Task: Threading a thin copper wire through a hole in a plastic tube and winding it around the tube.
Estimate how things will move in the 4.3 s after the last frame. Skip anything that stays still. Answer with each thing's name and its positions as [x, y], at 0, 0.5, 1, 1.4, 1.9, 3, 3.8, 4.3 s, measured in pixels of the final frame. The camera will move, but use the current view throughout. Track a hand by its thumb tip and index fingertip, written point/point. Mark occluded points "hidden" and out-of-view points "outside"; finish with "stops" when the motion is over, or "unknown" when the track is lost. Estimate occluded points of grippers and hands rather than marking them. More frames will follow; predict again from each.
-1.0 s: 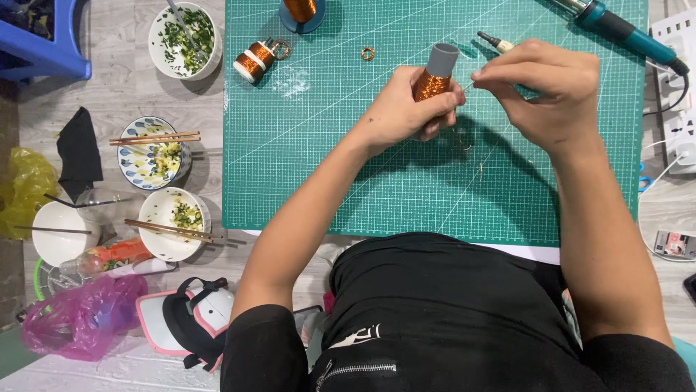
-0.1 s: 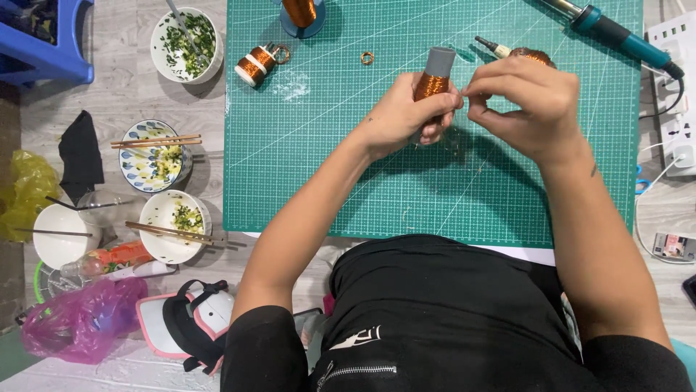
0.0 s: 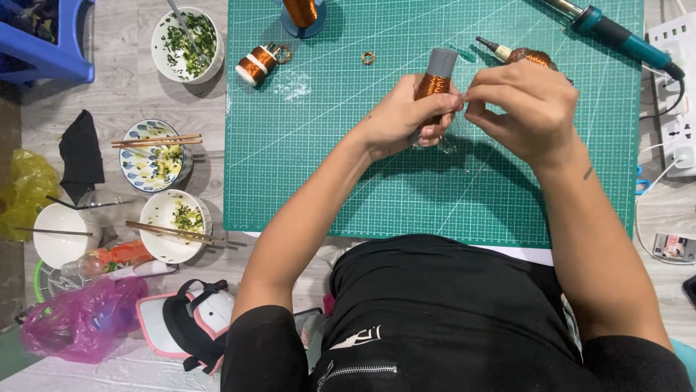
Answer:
gray plastic tube wound with copper wire: [434, 85] [435, 92] [436, 93] [437, 92] [436, 91] [426, 83] [429, 89] [420, 75]
left hand: [461, 100]/[457, 107] [459, 105]/[460, 106] [460, 105]/[456, 111] [462, 108]/[451, 110] [461, 109]/[452, 115] [456, 95]/[451, 97] [461, 96]/[456, 92] [452, 83]/[449, 88]
right hand: [461, 96]/[466, 97] [488, 84]/[470, 98] [469, 108]/[468, 104] [467, 108]/[468, 111] [470, 114]/[467, 123] [467, 98]/[481, 95] [473, 83]/[488, 92] [468, 80]/[475, 78]

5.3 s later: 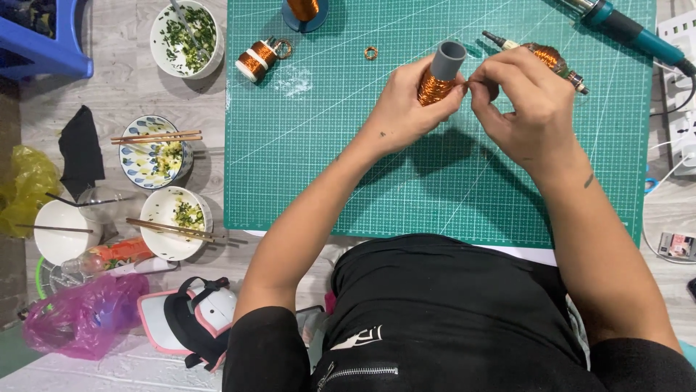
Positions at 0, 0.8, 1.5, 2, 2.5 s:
right hand: [476, 75]/[478, 79] [479, 78]/[479, 72] [471, 79]/[478, 78] [466, 82]/[479, 81] [478, 79]/[474, 65]

